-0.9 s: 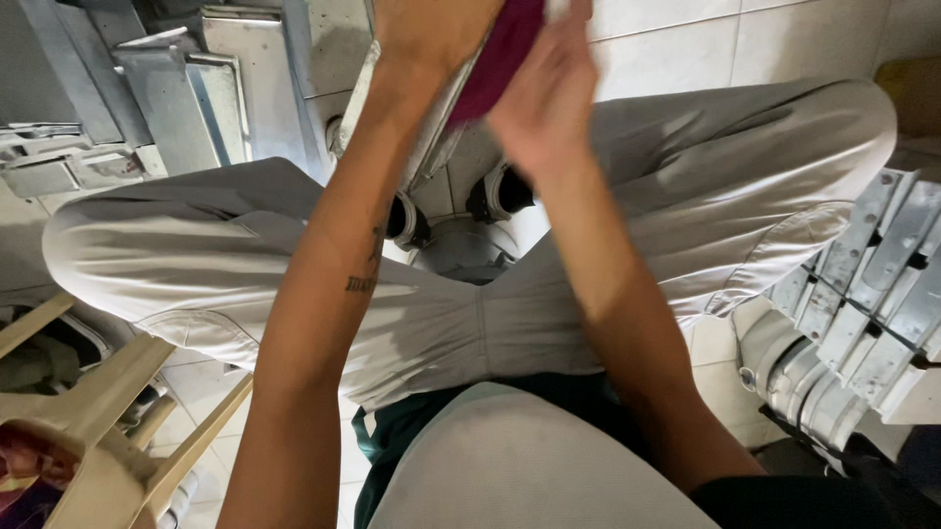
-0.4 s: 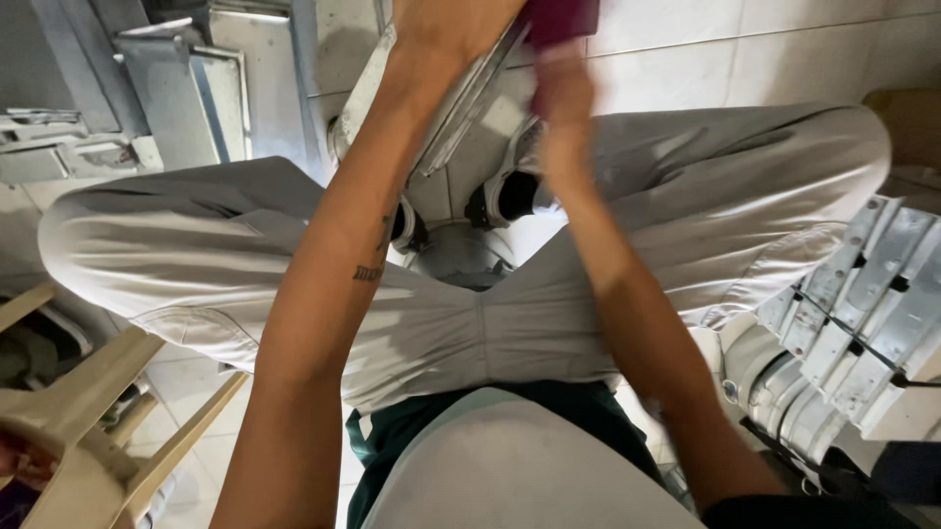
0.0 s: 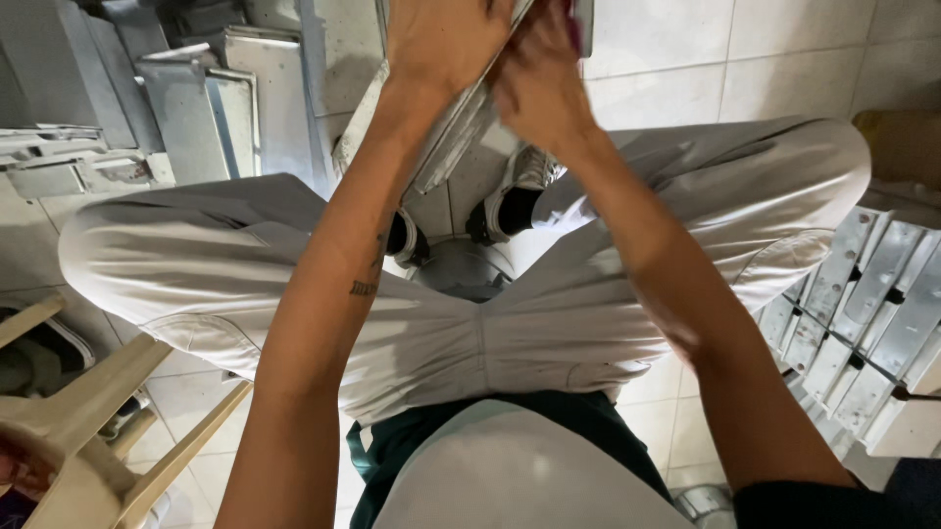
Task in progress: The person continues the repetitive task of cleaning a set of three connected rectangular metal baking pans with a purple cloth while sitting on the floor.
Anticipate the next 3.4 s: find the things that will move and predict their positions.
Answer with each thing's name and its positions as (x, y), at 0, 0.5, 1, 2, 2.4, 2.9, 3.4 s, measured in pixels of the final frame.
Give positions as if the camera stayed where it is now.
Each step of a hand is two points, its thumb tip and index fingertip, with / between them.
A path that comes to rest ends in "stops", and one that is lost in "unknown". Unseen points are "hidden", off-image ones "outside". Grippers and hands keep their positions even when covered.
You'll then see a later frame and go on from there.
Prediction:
connected rectangular metal baking pans: hidden (459, 71) (436, 71) (423, 100) (381, 117) (411, 107) (488, 142)
purple cloth: (566, 22) (543, 55) outside (504, 125) (523, 167) hidden hidden
right hand: (502, 87)/(480, 46) (489, 131)/(486, 128) outside (573, 143)/(560, 137) (545, 158)/(527, 127) (463, 179)/(456, 180) (552, 215)/(592, 204)

